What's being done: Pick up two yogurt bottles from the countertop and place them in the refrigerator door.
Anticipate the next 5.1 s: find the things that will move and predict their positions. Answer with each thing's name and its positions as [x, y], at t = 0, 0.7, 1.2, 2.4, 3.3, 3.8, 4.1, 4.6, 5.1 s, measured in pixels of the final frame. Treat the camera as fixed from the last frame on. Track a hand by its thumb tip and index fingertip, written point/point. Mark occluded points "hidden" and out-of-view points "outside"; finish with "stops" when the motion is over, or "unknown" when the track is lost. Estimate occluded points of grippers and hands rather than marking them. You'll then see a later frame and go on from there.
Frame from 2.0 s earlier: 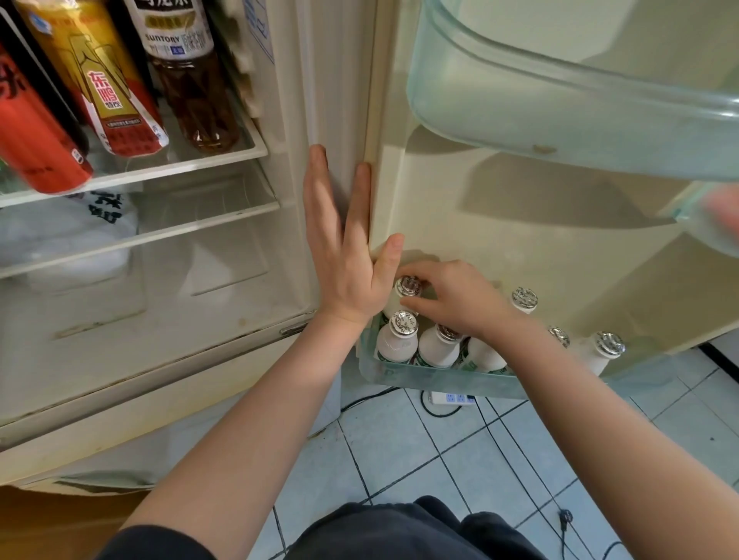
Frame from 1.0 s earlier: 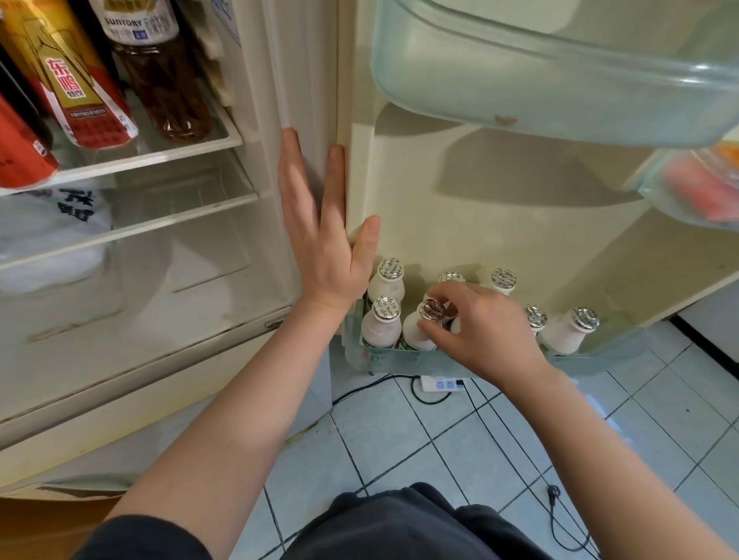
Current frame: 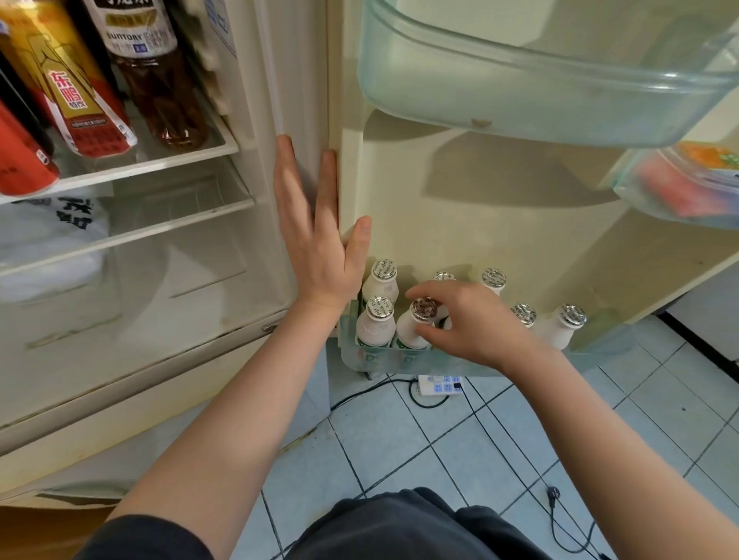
white yogurt bottle with foil cap: [441, 283] [431, 287] [416, 287] stops
white yogurt bottle with foil cap: [490, 285] [490, 285] [490, 285] [490, 285] [490, 285] [483, 293] [463, 289] [454, 290] [453, 289]
right hand: [416, 320]/[405, 292] [425, 275]/[441, 263] [406, 269]/[429, 256] [459, 307]/[468, 291] [457, 302]/[466, 290] [485, 282]/[476, 260] [460, 277]/[457, 259] [454, 280]/[444, 262] [454, 283]/[450, 255]

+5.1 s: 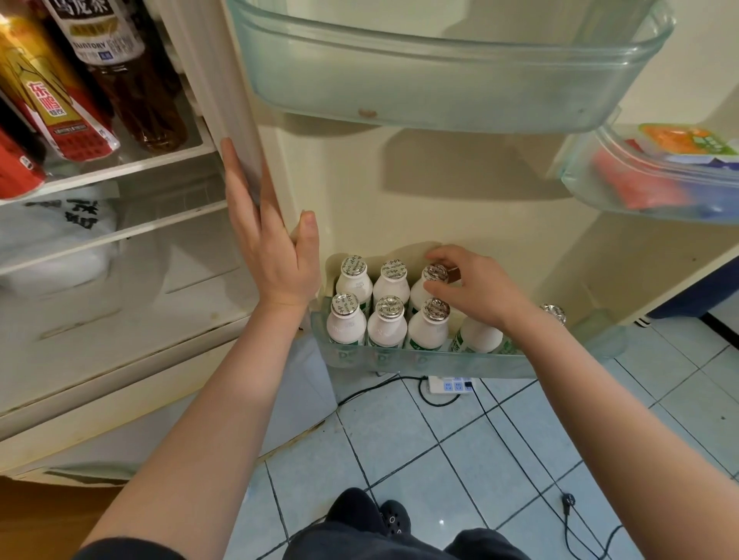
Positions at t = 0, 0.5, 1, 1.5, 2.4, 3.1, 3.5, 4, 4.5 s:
white yogurt bottle with foil cap: [551, 319] [551, 319] [551, 319] hidden hidden [536, 334] [516, 319] [501, 312] [482, 287]
right hand: [426, 280]/[425, 251] [470, 302]/[467, 277] [493, 316]/[467, 290] [458, 300]/[490, 296] [464, 317]/[464, 298] [529, 321]/[531, 296] [503, 287]/[518, 276] [490, 298]/[497, 294] [472, 275]/[485, 287]

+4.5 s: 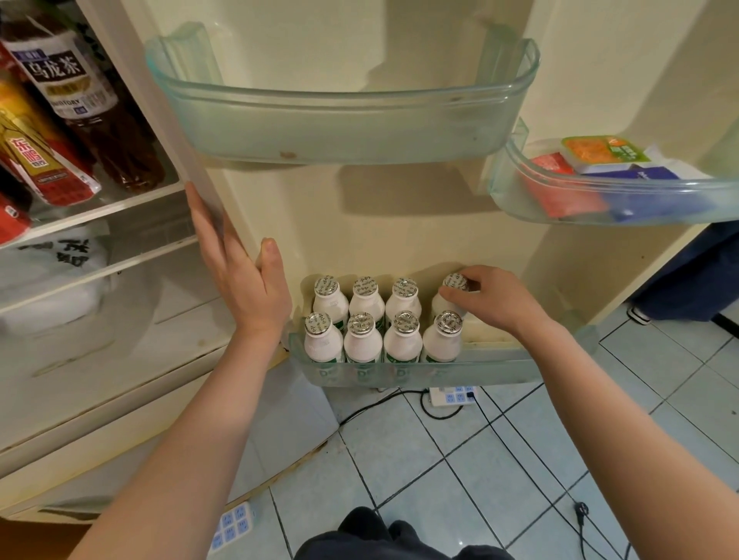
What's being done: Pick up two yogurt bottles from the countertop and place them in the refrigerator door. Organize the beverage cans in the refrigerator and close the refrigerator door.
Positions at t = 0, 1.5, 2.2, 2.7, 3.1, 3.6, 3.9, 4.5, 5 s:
left hand: [265, 230]/[232, 187] [266, 231]/[232, 187] [270, 231]/[232, 190] [182, 344]/[196, 330] [15, 404]/[31, 385] outside outside outside unknown
right hand: [439, 287]/[455, 297] [459, 285]/[444, 294] [464, 287]/[449, 302] [358, 325]/[342, 331] [188, 357]/[171, 371] outside outside outside outside

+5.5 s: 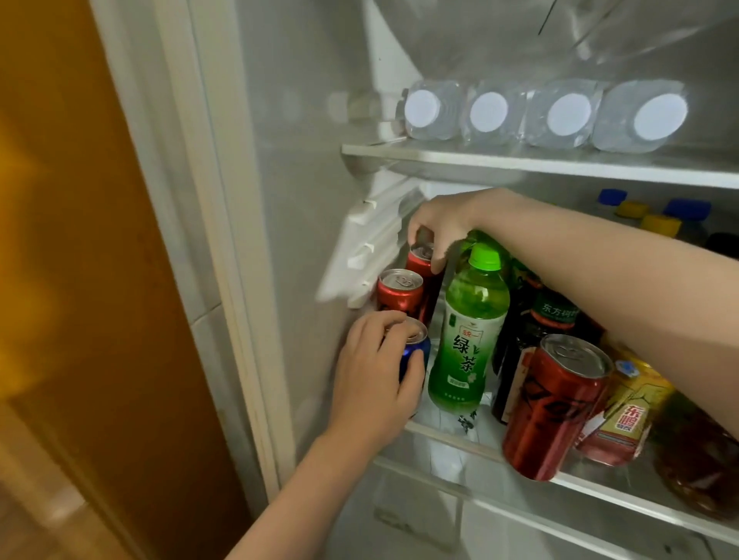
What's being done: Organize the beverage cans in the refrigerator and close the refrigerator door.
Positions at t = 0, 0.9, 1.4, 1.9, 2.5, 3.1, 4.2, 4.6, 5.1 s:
slim red cola can: [424, 275] [432, 264] [436, 264] [437, 261] [433, 246] stops
slim red cola can: [398, 296] [398, 296] [398, 296] [398, 296] [398, 296] [409, 294] [425, 285] stops
left hand: [417, 349]/[419, 331] [415, 348]/[414, 330] [415, 347]/[414, 328] [412, 345]/[413, 327] [412, 345]/[412, 330] [412, 346]/[414, 330] [413, 346]/[413, 330] [411, 349]/[411, 334] [423, 368]/[414, 334]
right hand: [433, 273]/[409, 243] [436, 250]/[422, 242] [439, 256]/[429, 237] [449, 251]/[425, 229] [404, 275]/[392, 256] [411, 288]/[412, 268] [428, 266]/[436, 253] [440, 214]/[442, 221] [532, 306]/[528, 288]

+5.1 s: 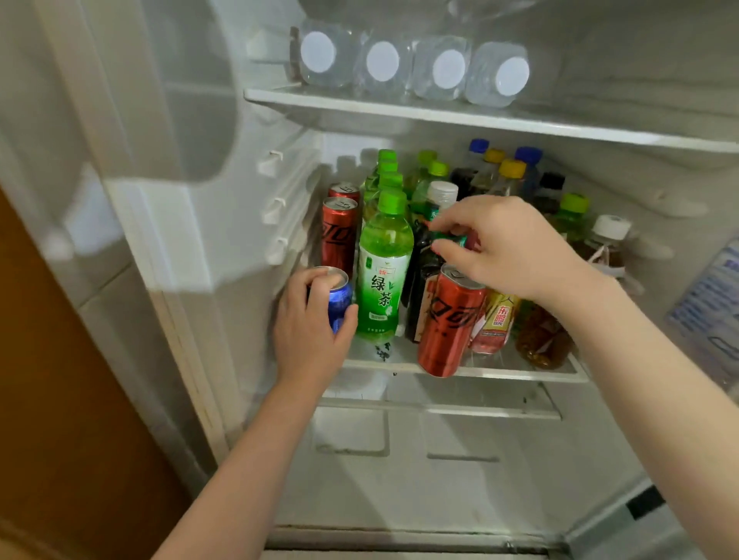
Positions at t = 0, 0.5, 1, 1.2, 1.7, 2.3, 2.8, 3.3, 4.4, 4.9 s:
slim red cola can: [451, 321] [451, 325] [453, 334] [433, 330] [320, 277] [323, 258] [329, 250] [331, 245] [336, 239] [336, 239]
blue Pepsi can: [334, 300] [335, 306] [322, 314] [317, 342] [303, 372] [316, 319] [321, 305] stops
left hand: [349, 310]/[337, 281] [349, 327]/[341, 282] [341, 333]/[336, 289] [339, 356]/[335, 309] [333, 384]/[323, 335] [340, 336]/[333, 293] [342, 322]/[330, 275] [344, 320]/[330, 278] [348, 324]/[312, 256] [342, 337]/[294, 292]
right hand: [436, 240]/[430, 227] [454, 282]/[451, 266] [450, 323]/[453, 279] [426, 320]/[416, 275] [313, 272]/[303, 239] [325, 258]/[301, 220] [331, 249]/[307, 226] [342, 239]/[312, 209] [317, 210]/[331, 203] [394, 230]/[395, 202]

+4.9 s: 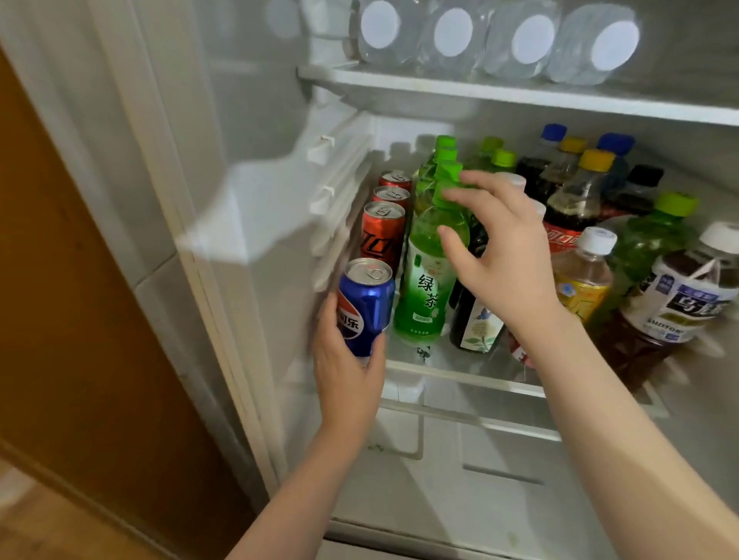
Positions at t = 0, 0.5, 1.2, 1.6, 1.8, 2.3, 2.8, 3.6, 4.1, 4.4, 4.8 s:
blue Pepsi can: [364, 306] [366, 295] stops
left hand: [381, 337]/[335, 286] [380, 332]/[337, 290] [384, 327]/[336, 286] [385, 326]/[339, 298] [383, 326]/[337, 302] [386, 327]/[341, 305] [386, 354]/[358, 317] [536, 545]/[539, 507] outside unknown
right hand: [446, 227]/[450, 196] [480, 357]/[471, 344] [474, 379]/[469, 371] [474, 381]/[470, 371] [475, 381]/[471, 372] [463, 389]/[473, 372] [460, 409]/[468, 375] unknown

